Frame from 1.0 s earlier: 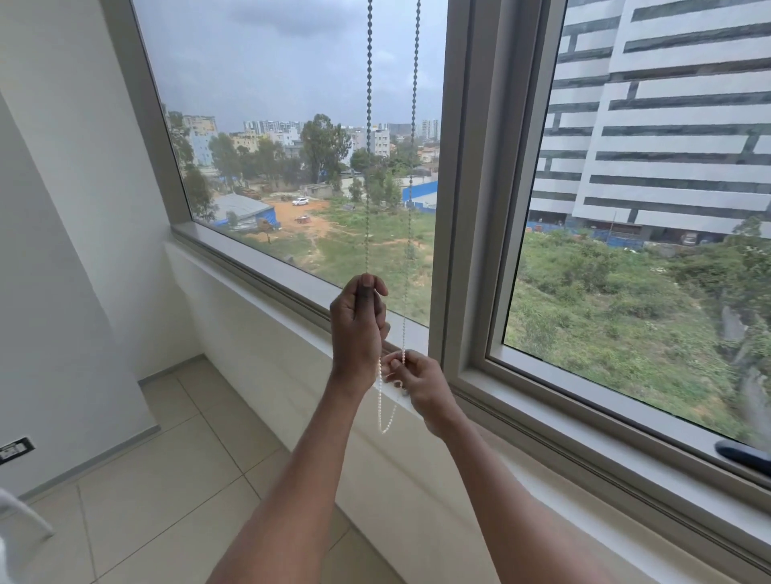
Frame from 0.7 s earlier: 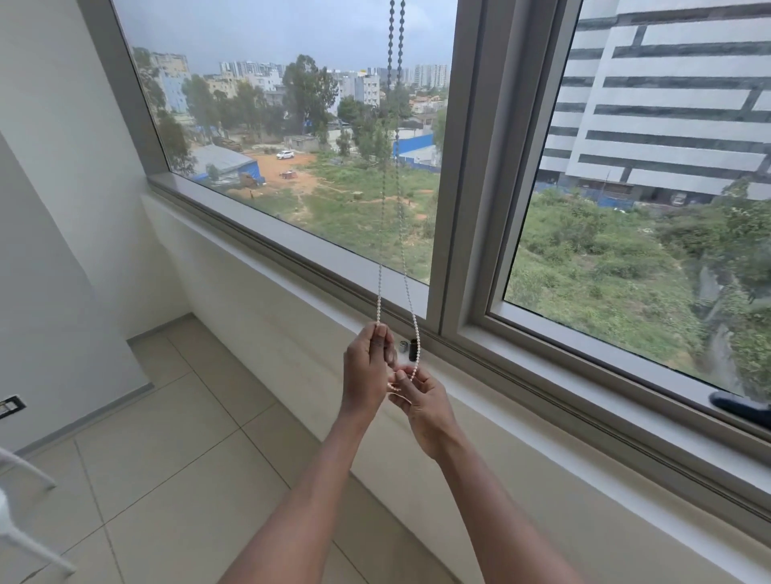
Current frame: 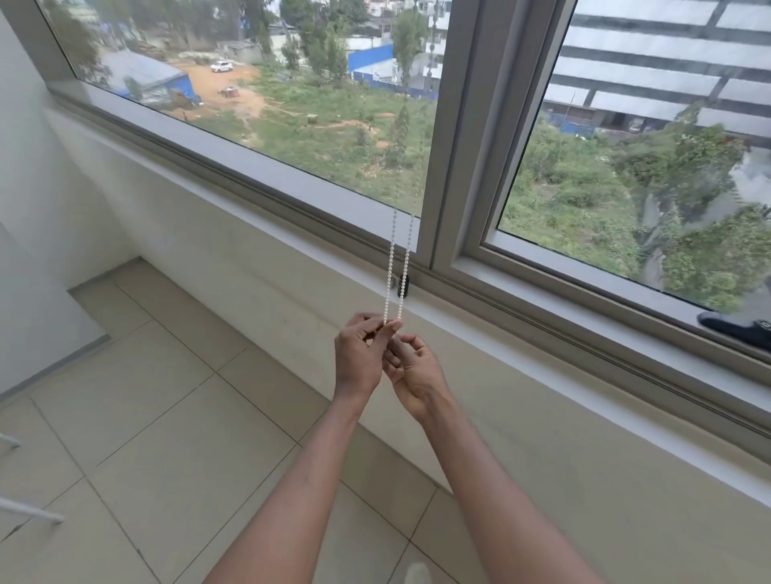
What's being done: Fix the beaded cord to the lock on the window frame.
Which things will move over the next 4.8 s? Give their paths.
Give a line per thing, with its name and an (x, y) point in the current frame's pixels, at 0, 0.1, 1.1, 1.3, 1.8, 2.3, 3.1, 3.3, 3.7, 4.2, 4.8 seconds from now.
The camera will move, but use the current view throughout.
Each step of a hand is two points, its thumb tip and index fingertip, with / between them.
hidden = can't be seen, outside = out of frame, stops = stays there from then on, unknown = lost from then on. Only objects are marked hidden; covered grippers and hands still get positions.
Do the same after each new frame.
white beaded cord loop: (399, 235) (403, 236) (362, 175) (361, 172) (358, 171) (386, 204) (406, 204) (410, 202) (401, 185) (378, 161) (370, 163)
small silvery cord clip: (393, 282) (393, 282) hidden hidden (384, 252) (405, 301) (398, 298) (402, 292) (391, 280) (384, 255) (381, 263)
left hand: (396, 325)/(397, 326) (398, 319)/(397, 323) (357, 260)/(358, 269) (356, 258)/(357, 266) (359, 271)/(356, 289) (386, 299)/(386, 298) (394, 306)/(393, 301) (394, 303)/(397, 294) (398, 274)/(404, 267) (384, 248)/(385, 261) (378, 253)/(382, 265)
right hand: (388, 337)/(400, 339) (387, 332)/(399, 333) (388, 272)/(382, 276) (382, 270)/(376, 273) (371, 254)/(371, 250) (392, 300)/(395, 295) (399, 305)/(398, 296) (403, 302)/(400, 293) (397, 289)/(407, 278) (399, 288)/(407, 282) (402, 282)/(408, 269)

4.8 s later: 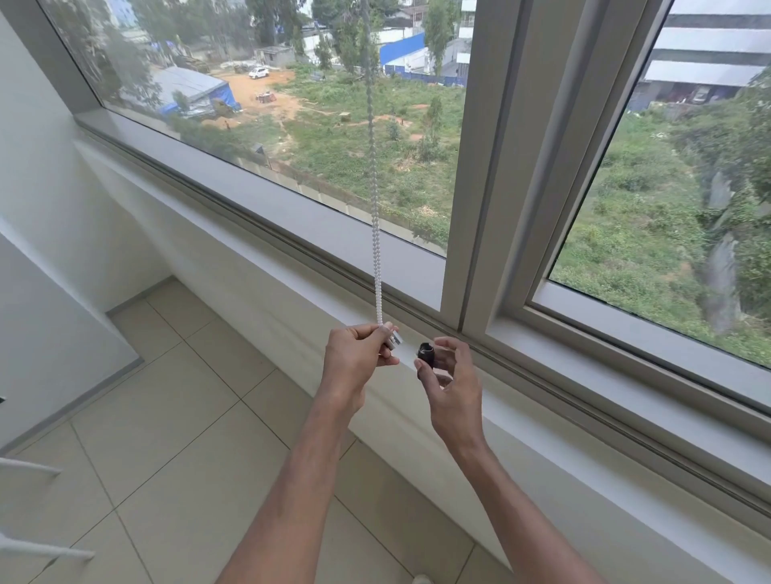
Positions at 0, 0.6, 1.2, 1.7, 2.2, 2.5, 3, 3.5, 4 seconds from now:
white beaded cord loop: (375, 211) (387, 236) (398, 236) (405, 235) (412, 225) (456, 222) (439, 217) (446, 202) (449, 202)
small silvery cord clip: (393, 338) (403, 381) (411, 390) (416, 395) (418, 390) (433, 401) (428, 354) (432, 341) (432, 346)
black cylindrical cord lock: (426, 356) (435, 408) (438, 416) (443, 422) (443, 417) (442, 419) (429, 370) (431, 357) (431, 363)
left hand: (388, 327)/(394, 341) (397, 374)/(408, 380) (408, 383)/(419, 389) (413, 387)/(424, 395) (416, 380)/(422, 394) (439, 391)/(436, 388) (434, 371)/(429, 359) (436, 363)/(434, 351) (440, 371)/(436, 356)
right hand: (421, 364)/(428, 348) (430, 423)/(436, 402) (435, 429)/(442, 411) (438, 437)/(447, 415) (438, 426)/(443, 413) (426, 420)/(429, 407) (427, 379)/(421, 364) (435, 366)/(428, 350) (436, 373)/(430, 357)

